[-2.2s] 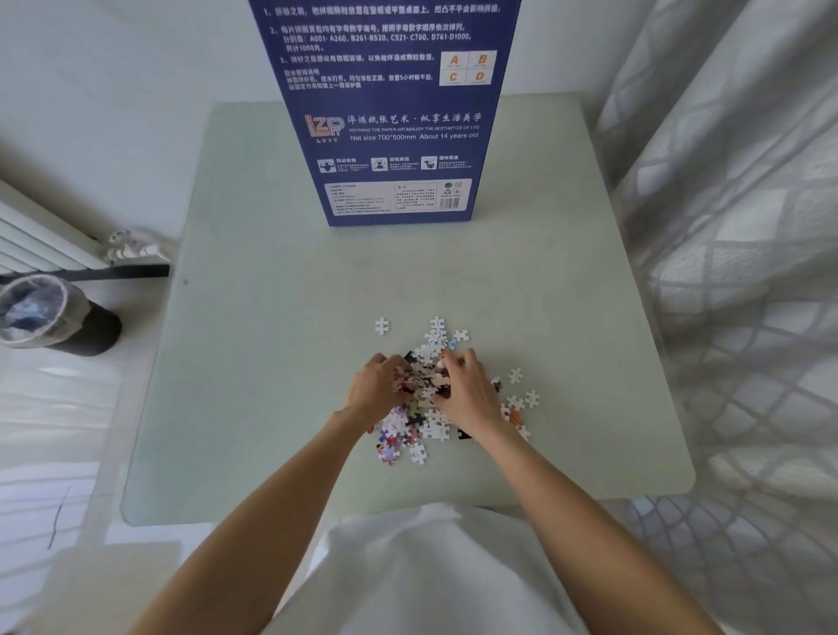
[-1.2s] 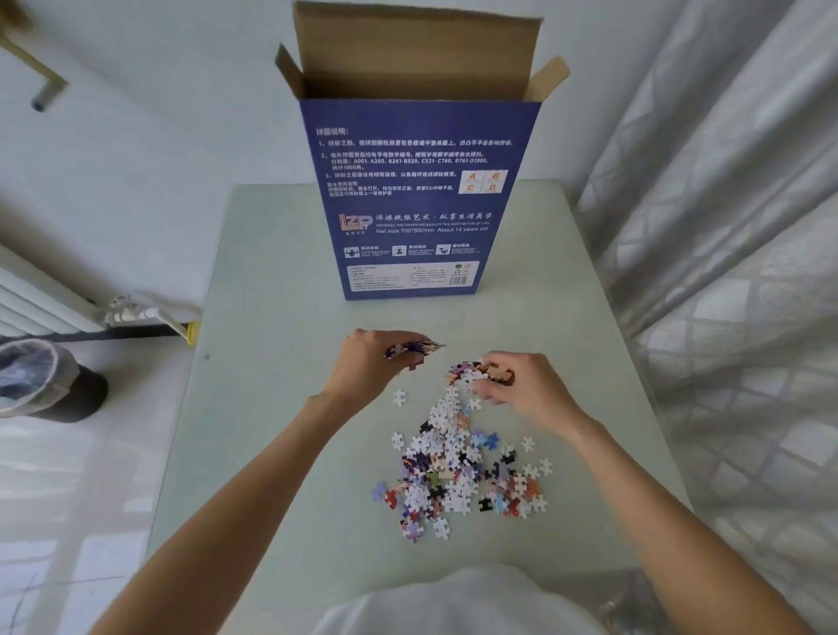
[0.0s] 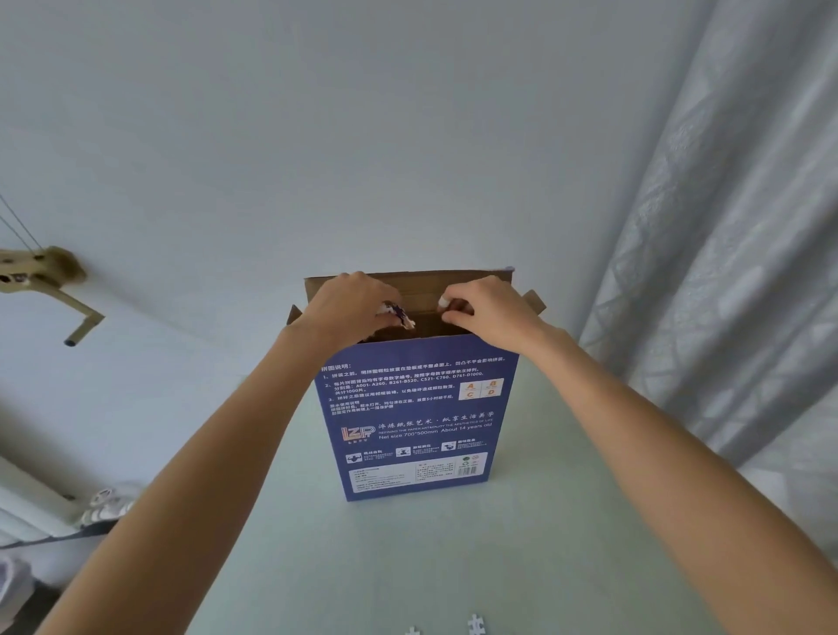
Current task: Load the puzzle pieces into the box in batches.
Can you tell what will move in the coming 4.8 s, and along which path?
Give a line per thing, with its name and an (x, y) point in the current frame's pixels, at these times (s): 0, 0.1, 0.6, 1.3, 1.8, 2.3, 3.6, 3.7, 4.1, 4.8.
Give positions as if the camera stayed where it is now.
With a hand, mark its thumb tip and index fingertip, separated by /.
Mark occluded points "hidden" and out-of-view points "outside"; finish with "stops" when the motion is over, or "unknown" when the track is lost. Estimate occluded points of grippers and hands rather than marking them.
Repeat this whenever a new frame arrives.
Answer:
left hand: (401, 311)/(401, 301) (401, 317)/(400, 316) (396, 330)/(398, 326) (401, 573)/(404, 556) (420, 545)/(403, 505) outside outside outside outside outside
right hand: (443, 316)/(439, 309) (440, 314)/(437, 310) (459, 351)/(452, 330) (487, 619)/(473, 605) outside/(461, 626) outside outside outside outside outside

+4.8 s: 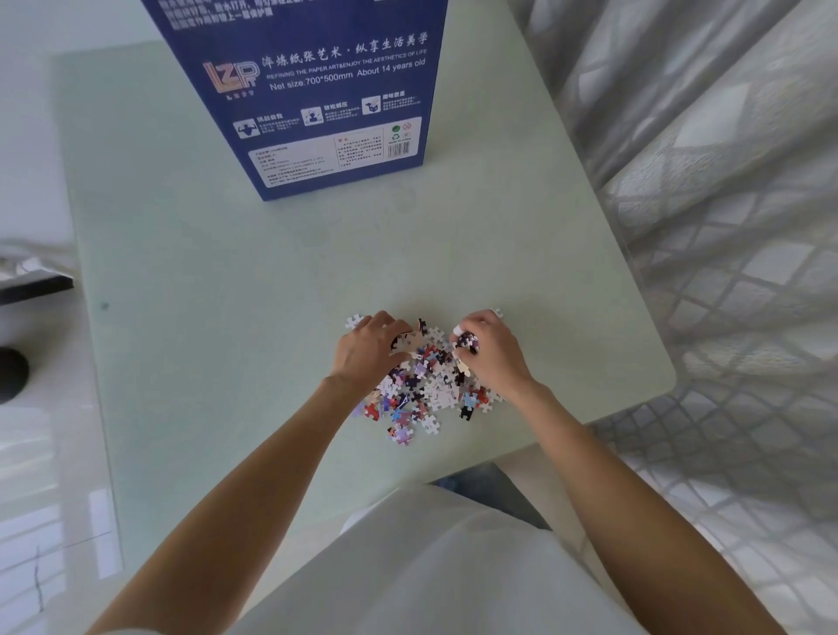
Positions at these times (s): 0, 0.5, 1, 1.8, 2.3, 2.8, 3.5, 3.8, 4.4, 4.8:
pile of puzzle pieces: (424, 386) (424, 386) (424, 386) (424, 386) (424, 386) (424, 386) (424, 386) (411, 378) (401, 384) (395, 393)
handful of puzzle pieces: (399, 342) (398, 335) (413, 340) outside hidden hidden hidden hidden hidden hidden
handful of puzzle pieces: (466, 342) (464, 340) (465, 341) outside outside hidden hidden hidden hidden hidden
left hand: (410, 349)/(410, 321) (406, 335)/(406, 318) (422, 343)/(418, 331) outside outside outside (376, 319)/(354, 284) (412, 370)/(376, 324) (395, 383)/(377, 336) (395, 382)/(386, 350)
right hand: (458, 349)/(453, 339) (459, 348)/(457, 312) (462, 346)/(458, 320) outside outside outside (502, 303)/(518, 273) (416, 383)/(415, 337) (408, 385)/(409, 326) (406, 377)/(402, 338)

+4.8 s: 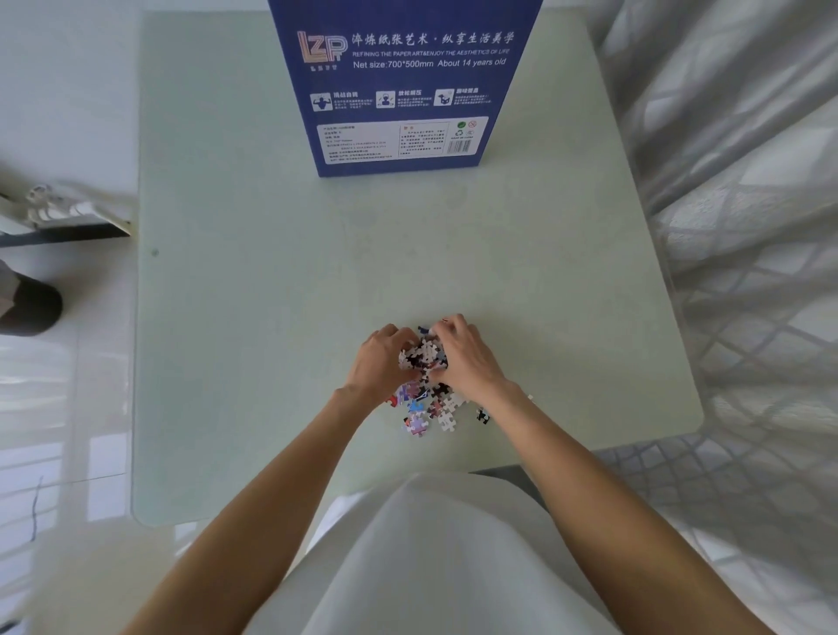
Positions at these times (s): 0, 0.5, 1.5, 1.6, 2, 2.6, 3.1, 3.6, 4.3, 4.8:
pile of puzzle pieces: (424, 380) (433, 377) (433, 377) (433, 377) (433, 377) (433, 377) (433, 377) (433, 377) (433, 377) (452, 383)
handful of puzzle pieces: hidden (400, 346) (387, 319) (389, 296) outside hidden hidden hidden hidden hidden
handful of puzzle pieces: hidden (428, 349) (471, 328) (480, 307) (561, 24) outside outside hidden hidden hidden
left hand: (419, 372)/(415, 340) (400, 347)/(408, 332) (394, 323)/(390, 310) (402, 298)/(397, 284) outside outside outside outside (411, 273)/(424, 258) (442, 402)/(433, 335)
right hand: (430, 369)/(432, 330) (436, 354)/(429, 332) (470, 331)/(465, 310) (474, 312)/(475, 295) (535, 57)/(544, 6) outside outside outside (514, 327)/(507, 301) (473, 414)/(479, 370)

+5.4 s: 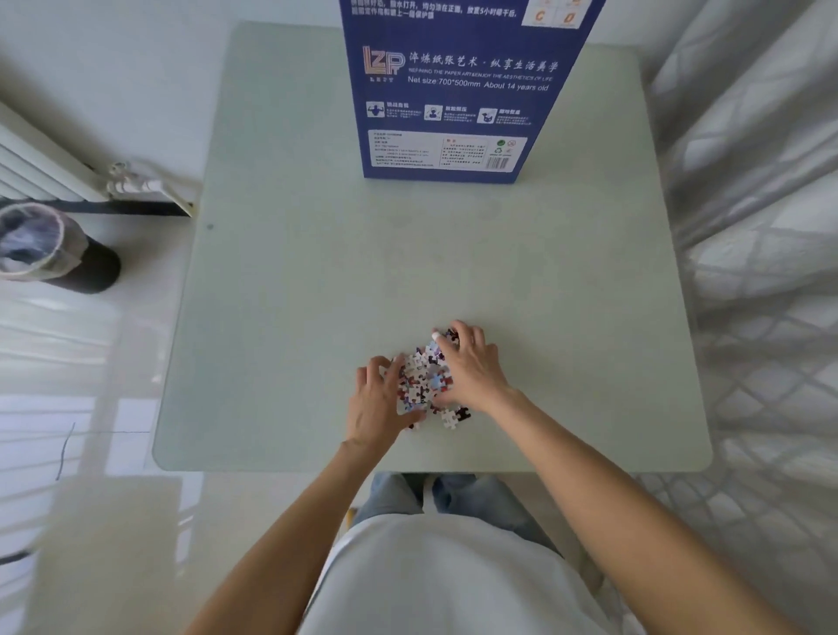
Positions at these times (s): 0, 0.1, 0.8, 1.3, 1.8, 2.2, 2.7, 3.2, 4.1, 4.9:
pile of puzzle pieces: (426, 380) (423, 379) (425, 390) (432, 379) (432, 379) (432, 379) (432, 379) (432, 379) (427, 383) (443, 394)
handful of puzzle pieces: hidden hidden (410, 374) (409, 356) outside outside hidden hidden hidden hidden
handful of puzzle pieces: hidden hidden (435, 368) (472, 342) outside outside hidden hidden hidden hidden
left hand: (427, 409)/(400, 353) (424, 404)/(403, 353) (419, 380)/(410, 356) (411, 355)/(409, 354) outside outside outside (415, 147)/(418, 132) (421, 419)/(415, 361) (417, 401)/(410, 378)
right hand: (432, 402)/(437, 330) (433, 394)/(436, 338) (431, 379)/(428, 352) (471, 342)/(465, 331) outside outside outside (461, 199)/(451, 180) (434, 410)/(429, 342) (451, 387)/(454, 363)

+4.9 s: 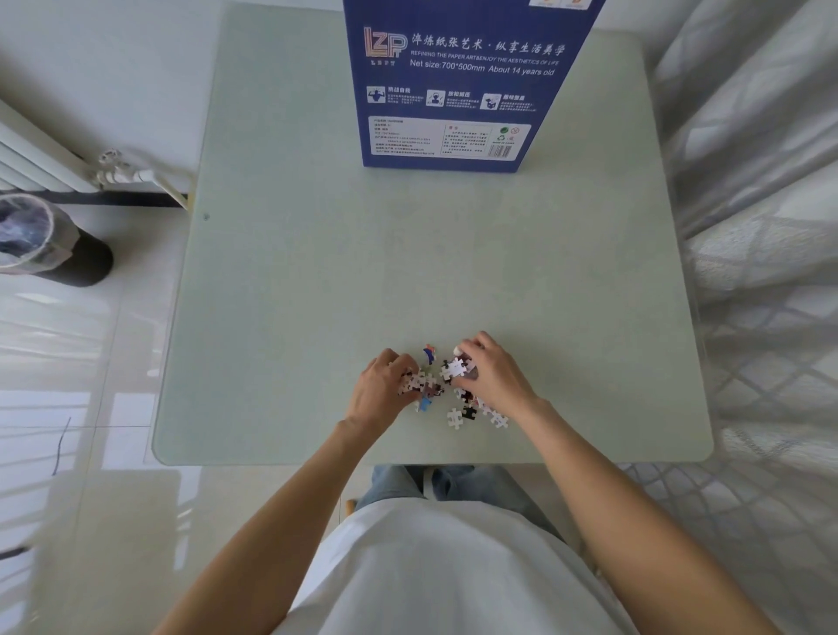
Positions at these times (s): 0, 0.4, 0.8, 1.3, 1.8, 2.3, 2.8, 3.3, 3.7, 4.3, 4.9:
handful of puzzle pieces: (414, 382) (412, 379) (406, 369) (404, 265) outside hidden hidden hidden hidden hidden hidden
handful of puzzle pieces: (461, 367) (473, 357) (483, 354) (489, 270) outside outside hidden hidden hidden hidden hidden
left hand: (420, 393)/(412, 370) (419, 387)/(411, 366) (410, 376)/(413, 362) (410, 272)/(414, 265) outside outside outside (426, 315)/(429, 280) (430, 423)/(401, 362) (447, 413)/(421, 364) (436, 410)/(423, 380)
right hand: (453, 379)/(456, 354) (479, 361)/(469, 344) (479, 361)/(478, 343) (486, 273)/(482, 249) outside outside outside (518, 357)/(523, 320) (471, 419)/(472, 387) (445, 406)/(430, 355) (449, 396)/(443, 371)

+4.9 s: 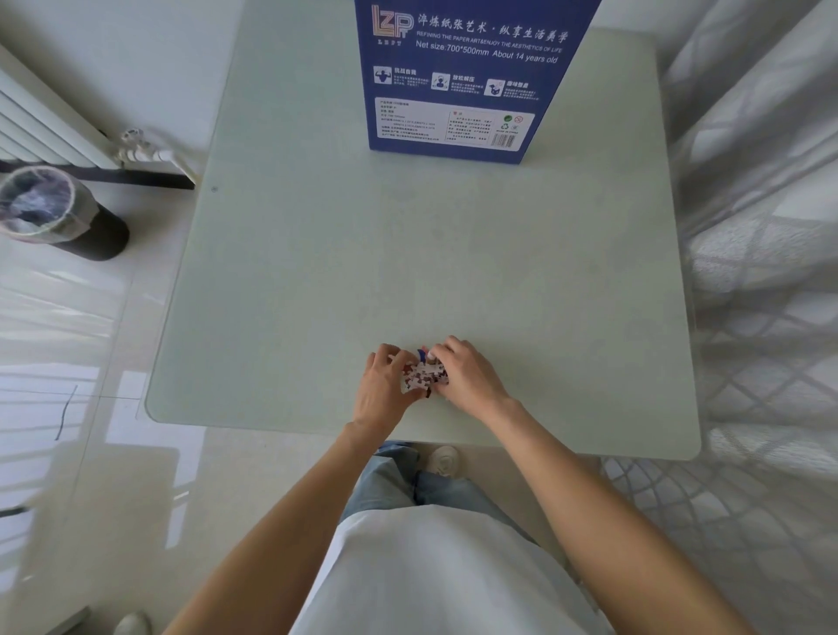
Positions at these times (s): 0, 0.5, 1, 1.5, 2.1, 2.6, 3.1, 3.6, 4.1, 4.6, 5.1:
handful of puzzle pieces: hidden (413, 372) (412, 370) (406, 325) outside hidden hidden hidden hidden hidden hidden
handful of puzzle pieces: hidden (454, 353) (470, 344) (472, 310) outside hidden hidden hidden hidden hidden hidden
left hand: (423, 390)/(412, 360) (422, 378)/(415, 351) (421, 379)/(414, 361) (414, 331)/(409, 326) outside outside outside (398, 355)/(396, 309) (417, 390)/(410, 348) (416, 388)/(411, 354) (417, 389)/(411, 360)
right hand: (436, 377)/(432, 353) (458, 349)/(455, 351) (476, 345)/(474, 332) (480, 309)/(474, 299) outside outside outside (466, 382)/(470, 343) (429, 384)/(433, 341) (428, 386)/(426, 359) (432, 388)/(438, 364)

